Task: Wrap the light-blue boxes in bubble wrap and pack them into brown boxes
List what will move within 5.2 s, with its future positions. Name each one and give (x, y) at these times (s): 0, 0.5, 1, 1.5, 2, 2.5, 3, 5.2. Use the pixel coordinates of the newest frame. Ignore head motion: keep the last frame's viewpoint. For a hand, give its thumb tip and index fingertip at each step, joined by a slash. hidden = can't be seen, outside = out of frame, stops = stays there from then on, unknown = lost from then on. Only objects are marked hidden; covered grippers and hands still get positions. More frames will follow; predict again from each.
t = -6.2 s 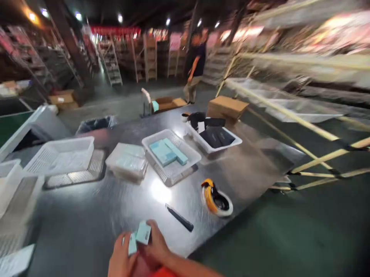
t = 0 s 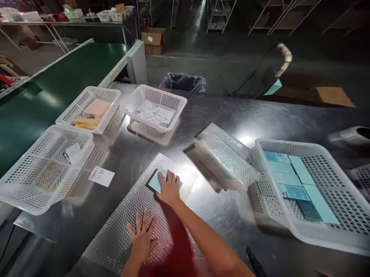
light-blue boxes held together: (164, 181) (162, 183) (162, 183) (162, 184) (166, 185) (163, 183) (163, 189) (150, 201)
bubble wrap sheet: (138, 219) (137, 221) (137, 220) (137, 221) (143, 216) (146, 222) (146, 226) (119, 243)
left hand: (152, 237)/(155, 217) (151, 236)/(154, 217) (149, 234)/(154, 217) (149, 238)/(154, 218) (162, 197)/(169, 187) (162, 195)/(166, 181) (159, 196)/(167, 180) (146, 210)/(144, 214)
right hand: (157, 194)/(159, 174) (161, 195)/(166, 175) (161, 195)/(165, 175) (160, 195)/(166, 176) (181, 171)/(180, 169) (169, 188)/(169, 174) (165, 198)/(164, 181) (150, 217)/(158, 200)

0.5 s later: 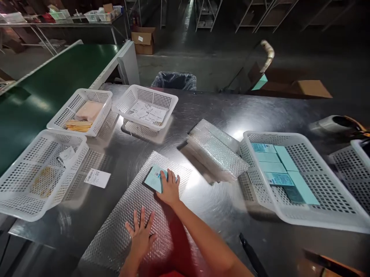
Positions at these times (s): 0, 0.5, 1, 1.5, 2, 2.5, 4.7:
light-blue boxes held together: (158, 179) (158, 179) (158, 180) (162, 181) (159, 179) (159, 185) (147, 197)
bubble wrap sheet: (136, 218) (136, 216) (135, 217) (140, 212) (144, 218) (144, 221) (118, 239)
left hand: (150, 231)/(152, 213) (148, 229)/(152, 213) (148, 232)/(152, 213) (159, 193)/(165, 182) (158, 191)/(162, 177) (156, 192)/(162, 175) (144, 206)/(142, 210)
right hand: (157, 191)/(161, 171) (157, 191)/(161, 171) (157, 191)/(162, 172) (175, 166)/(175, 164) (164, 183)/(164, 170) (161, 193)/(160, 177) (147, 212)/(155, 196)

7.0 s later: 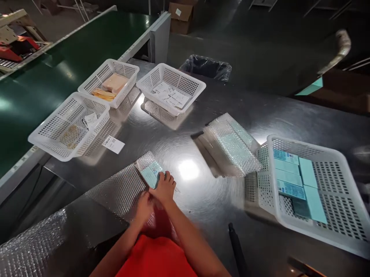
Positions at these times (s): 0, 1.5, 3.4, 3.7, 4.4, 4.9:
light-blue boxes held together: (154, 175) (174, 168) (158, 182) (158, 180) (176, 174) (154, 184)
bubble wrap sheet: (126, 192) (146, 189) (123, 199) (125, 200) (142, 190) (124, 199)
right hand: (152, 187)/(160, 173) (171, 176)/(181, 170) (155, 190)/(165, 171) (154, 192)/(163, 175) (175, 185)/(177, 173) (150, 195)/(145, 189)

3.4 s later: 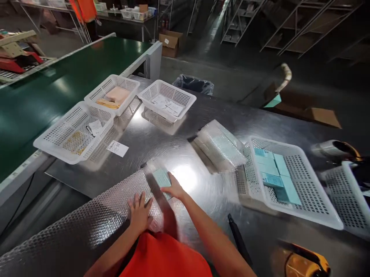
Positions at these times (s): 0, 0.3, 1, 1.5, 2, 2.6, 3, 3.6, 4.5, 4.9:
light-blue boxes held together: (162, 181) (162, 179) (178, 172) (159, 183) (178, 169) (159, 185) (185, 169) (165, 184) (167, 178) (169, 180)
bubble wrap sheet: (130, 200) (132, 202) (148, 190) (130, 200) (144, 192) (132, 202) (155, 190) (142, 197) (150, 191) (152, 191)
left hand: (152, 214)/(153, 197) (158, 222)/(160, 205) (154, 208)/(156, 203) (144, 215)/(150, 206) (156, 215)/(160, 203) (150, 222)/(152, 213) (166, 229)/(168, 214) (156, 226)/(158, 218) (141, 213)/(145, 199) (139, 213)/(141, 200)
right hand: (161, 188)/(168, 171) (159, 191)/(166, 174) (178, 182)/(180, 171) (156, 194)/(151, 188) (174, 180)/(184, 163) (154, 198)/(154, 185) (179, 184)/(184, 165) (153, 200)/(147, 192) (164, 189)/(168, 174) (172, 189)/(179, 175)

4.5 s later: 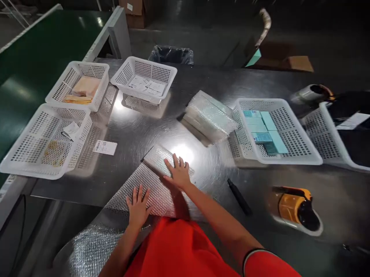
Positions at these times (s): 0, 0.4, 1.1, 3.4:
bubble wrap sheet: (151, 181) (154, 180) (156, 179) (174, 176)
black utility knife: (239, 196) (239, 196) (177, 188) (237, 193)
left hand: (149, 204)/(149, 190) (147, 204)/(145, 191) (148, 195)/(139, 177) (173, 178)/(174, 171)
right hand: (165, 176)/(166, 160) (173, 174)/(176, 158) (187, 195)/(179, 185) (221, 198)/(222, 187)

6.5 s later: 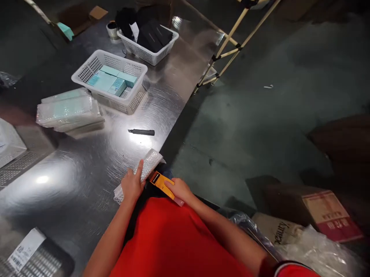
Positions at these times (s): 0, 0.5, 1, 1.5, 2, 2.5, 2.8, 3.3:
bubble wrap sheet: (139, 175) (140, 173) (137, 171) (136, 173) (143, 182) (135, 170) (134, 173) (136, 168)
orange tape dispenser: (164, 185) (163, 176) (173, 168) (180, 159) (167, 145) (190, 151) (160, 180) (123, 194)
left hand: (143, 178)/(139, 160) (148, 176)/(141, 160) (145, 172)/(135, 158) (131, 170)/(120, 158) (134, 178)/(129, 165) (140, 172)/(126, 158) (130, 186)/(118, 178) (127, 183)/(122, 177)
right hand: (165, 181)/(167, 187) (155, 162)/(158, 163) (174, 162)/(175, 168) (171, 167)/(174, 165) (158, 152)/(160, 152) (187, 158)/(192, 156) (165, 176)/(167, 178) (128, 178)/(134, 183)

